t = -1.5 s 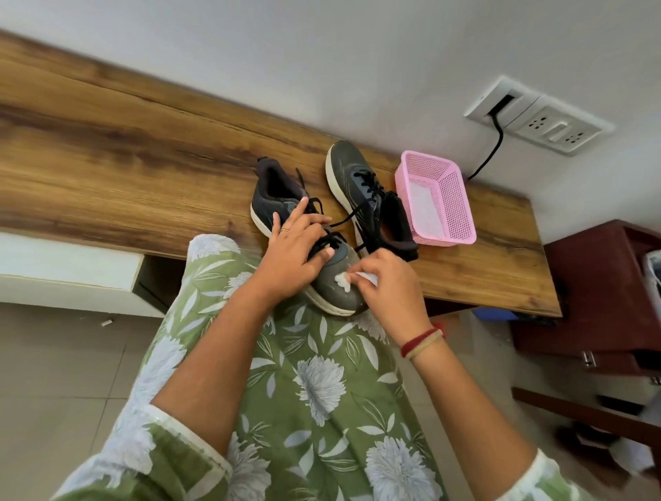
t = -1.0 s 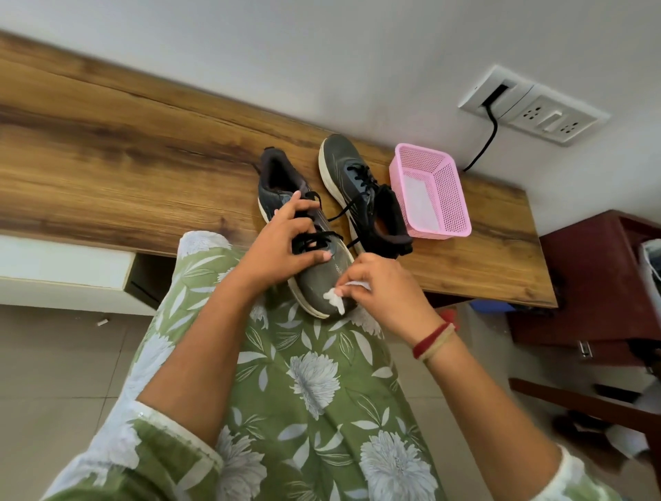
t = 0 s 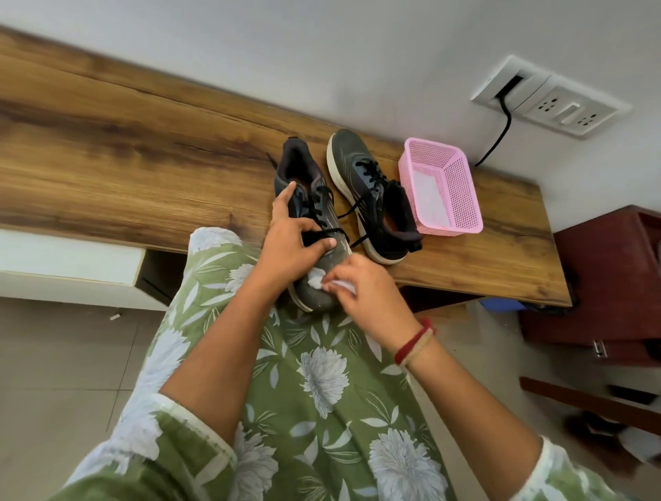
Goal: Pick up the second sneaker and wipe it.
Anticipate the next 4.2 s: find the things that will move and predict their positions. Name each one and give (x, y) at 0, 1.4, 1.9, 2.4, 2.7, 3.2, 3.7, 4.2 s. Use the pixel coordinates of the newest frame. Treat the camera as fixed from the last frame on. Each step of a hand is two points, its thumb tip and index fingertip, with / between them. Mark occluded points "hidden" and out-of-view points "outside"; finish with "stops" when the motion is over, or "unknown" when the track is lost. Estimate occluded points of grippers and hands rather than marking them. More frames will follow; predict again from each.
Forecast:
crumpled white wipe: (324, 281) (306, 301) (313, 318) (327, 278) (322, 277) (325, 278) (322, 287) (313, 301)
left hand: (334, 241)/(323, 238) (331, 251)/(309, 240) (331, 249)/(308, 242) (336, 243)/(311, 242) (334, 234)/(309, 245) (333, 232)/(310, 244) (330, 228)/(306, 240) (330, 228)/(303, 241)
right hand: (322, 284)/(321, 285) (324, 300)/(318, 298) (329, 313)/(321, 313) (343, 275)/(330, 273) (328, 277)/(323, 277) (329, 279)/(326, 280) (326, 289)/(325, 292) (324, 304)/(317, 302)

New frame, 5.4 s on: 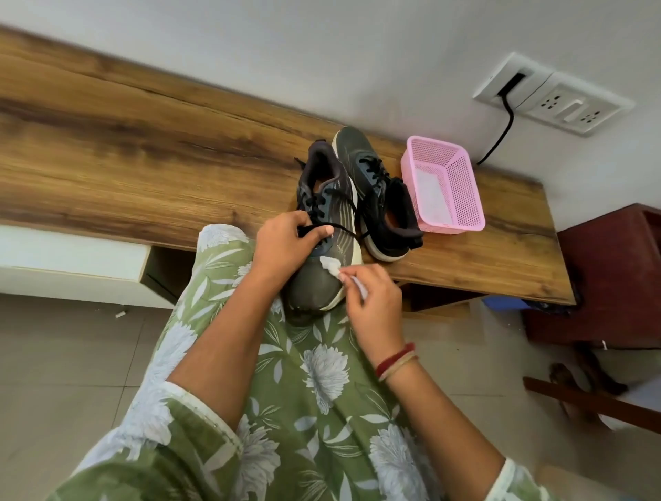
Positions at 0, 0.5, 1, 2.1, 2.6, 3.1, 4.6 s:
crumpled white wipe: (338, 270) (321, 284) (302, 301) (339, 232) (342, 235) (360, 121) (337, 193)
left hand: (331, 223)/(308, 238) (337, 229)/(310, 232) (328, 231)/(306, 239) (295, 202)/(288, 209) (274, 194)/(274, 200) (291, 202)/(285, 210) (312, 215)/(301, 224)
right hand: (349, 273)/(341, 271) (327, 294)/(320, 292) (314, 308)/(306, 307) (351, 216)/(347, 188) (341, 219)/(347, 219) (325, 105)/(309, 113) (341, 195)/(335, 190)

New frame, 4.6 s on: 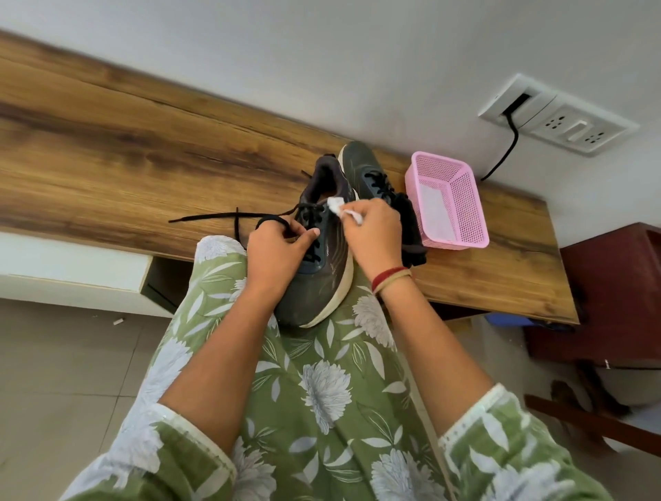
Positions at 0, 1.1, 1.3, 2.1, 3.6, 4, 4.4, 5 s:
crumpled white wipe: (342, 209) (348, 206) (335, 223) (336, 256) (308, 287) (361, 202) (336, 211) (312, 212)
left hand: (316, 229)/(305, 239) (308, 246)/(299, 219) (308, 243)/(299, 211) (308, 243)/(300, 215) (306, 243)/(298, 219) (306, 241)/(291, 225) (302, 241)/(295, 219) (309, 230)/(309, 200)
right hand: (346, 210)/(340, 205) (356, 206)/(349, 198) (338, 230)/(330, 223) (337, 254)/(331, 253) (312, 296)/(302, 286) (362, 203)/(355, 194) (348, 215)/(336, 204) (322, 222)/(319, 219)

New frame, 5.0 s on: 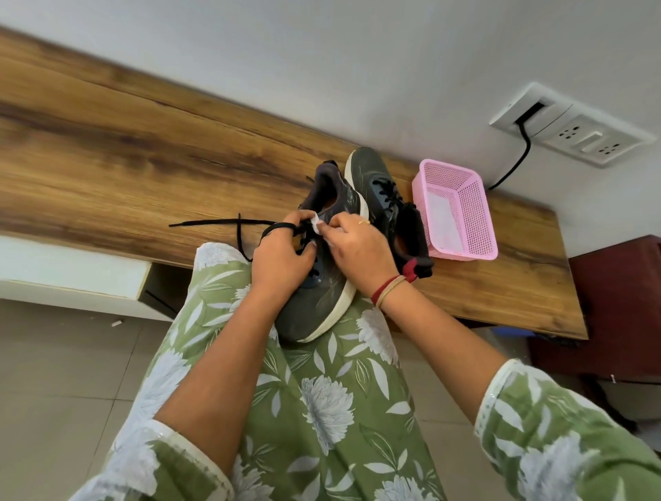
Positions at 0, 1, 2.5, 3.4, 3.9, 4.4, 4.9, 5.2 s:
crumpled white wipe: (317, 222) (347, 205) (331, 262) (391, 297) (358, 268) (328, 298) (330, 286) (324, 289)
left hand: (313, 241)/(313, 209) (313, 241)/(311, 205) (313, 240)/(310, 207) (345, 235)/(310, 209) (336, 224)/(324, 224) (335, 221)/(326, 219) (337, 223)/(326, 221) (337, 225)/(322, 223)
right hand: (327, 233)/(324, 228) (352, 209)/(347, 201) (347, 262)/(331, 259) (390, 296)/(386, 282) (360, 255)/(358, 259) (341, 302)/(324, 297) (337, 283)/(333, 278) (332, 284)/(326, 279)

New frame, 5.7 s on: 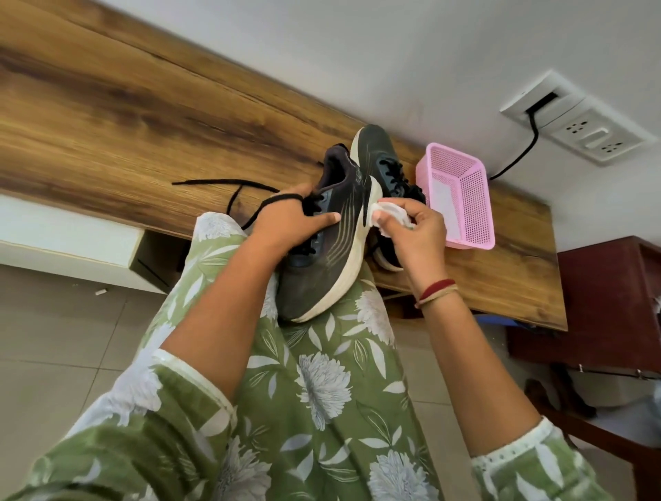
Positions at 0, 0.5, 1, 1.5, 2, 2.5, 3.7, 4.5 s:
crumpled white wipe: (390, 215) (332, 252) (325, 258) (329, 253) (331, 250) (350, 202) (306, 299) (343, 242)
left hand: (340, 213)/(320, 198) (334, 198)/(317, 204) (332, 197)/(316, 213) (330, 194)/(316, 216) (328, 191)/(315, 214) (329, 191)/(315, 199) stops
right hand: (377, 214)/(380, 201) (331, 250)/(323, 249) (323, 258)/(318, 256) (328, 248)/(322, 247) (322, 243)/(321, 246) (343, 196)/(341, 199) (314, 296)/(305, 302) (343, 232)/(339, 234)

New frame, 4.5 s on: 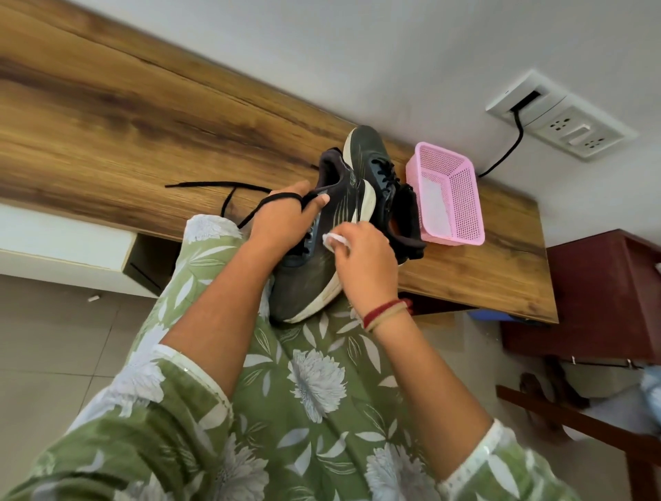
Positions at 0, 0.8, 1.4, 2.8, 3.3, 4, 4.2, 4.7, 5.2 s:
dark grey sneaker with black laces: (324, 237) (330, 224) (295, 193) (286, 217) (286, 218) (281, 217) stops
crumpled white wipe: (335, 241) (307, 273) (375, 257) (398, 249) (376, 256) (340, 228) (332, 229) (336, 233) (323, 235)
left hand: (324, 193)/(308, 200) (326, 185)/(310, 187) (330, 171)/(331, 172) (314, 198)/(313, 189) (349, 232)/(336, 216) (331, 206)/(318, 208) (335, 199)/(317, 207) (334, 200)/(316, 209) (331, 204)/(313, 214)
right hand: (334, 231)/(331, 233) (310, 267)/(301, 269) (372, 247)/(369, 241) (395, 241)/(397, 235) (376, 248)/(376, 245) (336, 230)/(335, 222) (329, 238)/(330, 226) (338, 239)/(331, 223) (328, 251)/(324, 247)

